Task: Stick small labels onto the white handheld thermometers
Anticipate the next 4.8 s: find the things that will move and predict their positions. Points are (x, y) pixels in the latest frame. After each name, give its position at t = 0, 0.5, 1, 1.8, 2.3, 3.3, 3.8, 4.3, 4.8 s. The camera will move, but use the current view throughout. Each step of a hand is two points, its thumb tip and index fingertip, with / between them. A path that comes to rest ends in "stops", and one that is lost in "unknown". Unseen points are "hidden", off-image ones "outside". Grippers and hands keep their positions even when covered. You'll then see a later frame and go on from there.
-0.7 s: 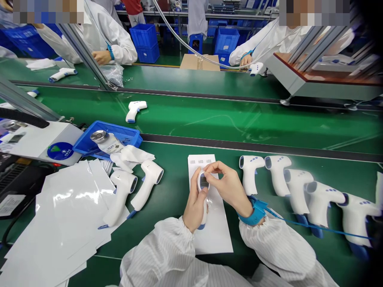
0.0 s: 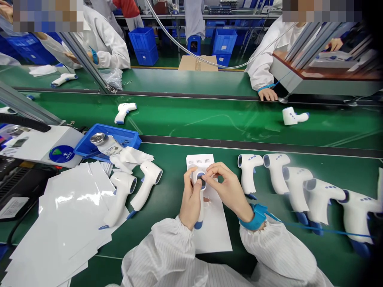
white handheld thermometer with blue trim: (200, 194) (199, 193) (202, 195) (199, 201) (181, 167) (183, 169) (187, 172) (191, 173) (192, 174)
left hand: (199, 177)/(197, 169) (198, 176)/(197, 169) (208, 210)/(203, 168) (203, 215)/(198, 171) (193, 177)/(169, 134) (191, 158)/(174, 133) (202, 169)/(178, 136) (205, 173)/(182, 136) (206, 174)/(183, 136)
right hand: (204, 176)/(206, 180) (205, 176)/(208, 172) (201, 185)/(200, 173) (199, 194)/(194, 174) (202, 152)/(198, 141) (186, 157)/(189, 161) (188, 162)/(196, 152) (193, 155)/(201, 148) (194, 157)/(201, 149)

